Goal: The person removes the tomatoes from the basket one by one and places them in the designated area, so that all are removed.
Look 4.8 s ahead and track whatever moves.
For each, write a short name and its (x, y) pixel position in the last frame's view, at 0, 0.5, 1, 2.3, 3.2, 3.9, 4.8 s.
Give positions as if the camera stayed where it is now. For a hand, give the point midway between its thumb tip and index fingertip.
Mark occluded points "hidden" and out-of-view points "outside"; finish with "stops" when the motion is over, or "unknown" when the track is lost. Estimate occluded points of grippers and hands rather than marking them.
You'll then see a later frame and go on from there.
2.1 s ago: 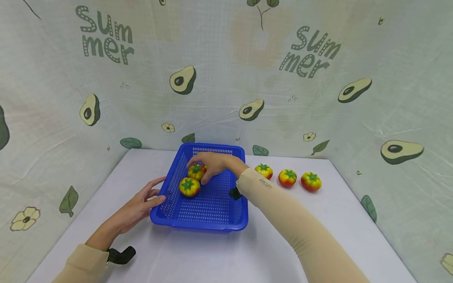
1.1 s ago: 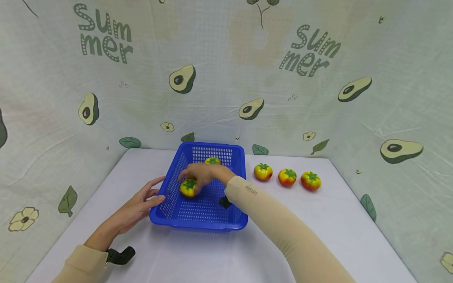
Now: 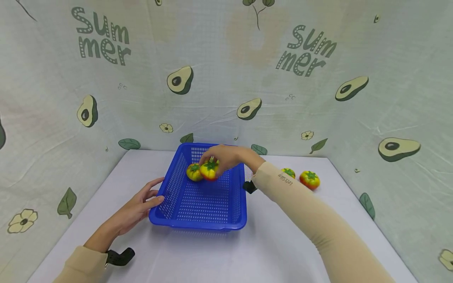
yellow and red tomato: (210, 170) (243, 163) (263, 170) (269, 193) stops
right hand: (207, 173) (242, 165) (262, 171) (269, 195) (266, 198) (267, 190) (242, 162)

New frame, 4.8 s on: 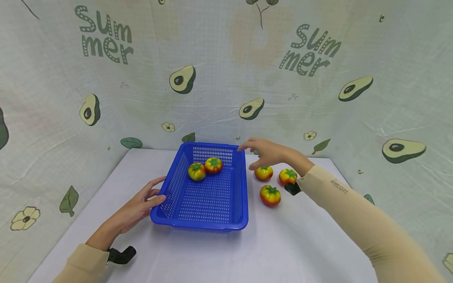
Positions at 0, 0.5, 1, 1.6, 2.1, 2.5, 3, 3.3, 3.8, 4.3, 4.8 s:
mostly yellow tomato: (197, 171) (197, 171) (197, 171) (197, 171) (197, 171) (197, 172) (199, 178) (198, 179) (199, 181) (206, 172) (230, 165)
right hand: (244, 162) (222, 155) (206, 159) (197, 165) (194, 170) (194, 173) (195, 180) (195, 181) (196, 183) (203, 176) (228, 168)

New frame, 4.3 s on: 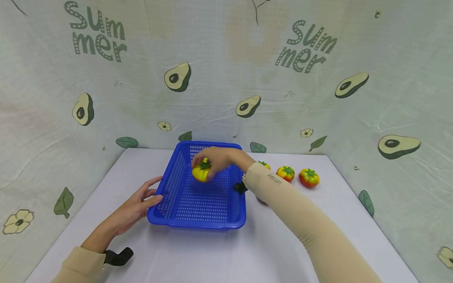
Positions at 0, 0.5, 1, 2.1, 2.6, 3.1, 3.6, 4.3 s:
mostly yellow tomato: (202, 171) (227, 164) (264, 168) (296, 186) (295, 191) stops
right hand: (199, 176) (225, 167) (264, 170) (296, 190) (294, 195) stops

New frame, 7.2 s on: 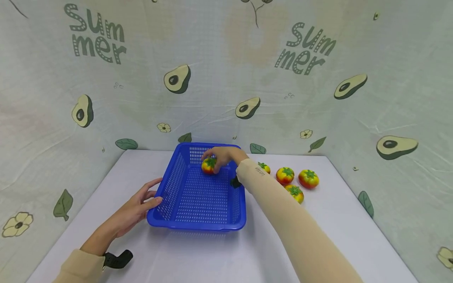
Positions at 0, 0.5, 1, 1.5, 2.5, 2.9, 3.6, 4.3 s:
yellow and red tomato: (210, 166) (210, 171) (212, 167) (224, 160) (284, 172) (305, 180) (320, 192) (320, 196)
right hand: (208, 167) (208, 173) (210, 169) (222, 162) (283, 176) (304, 185) (319, 195) (318, 201)

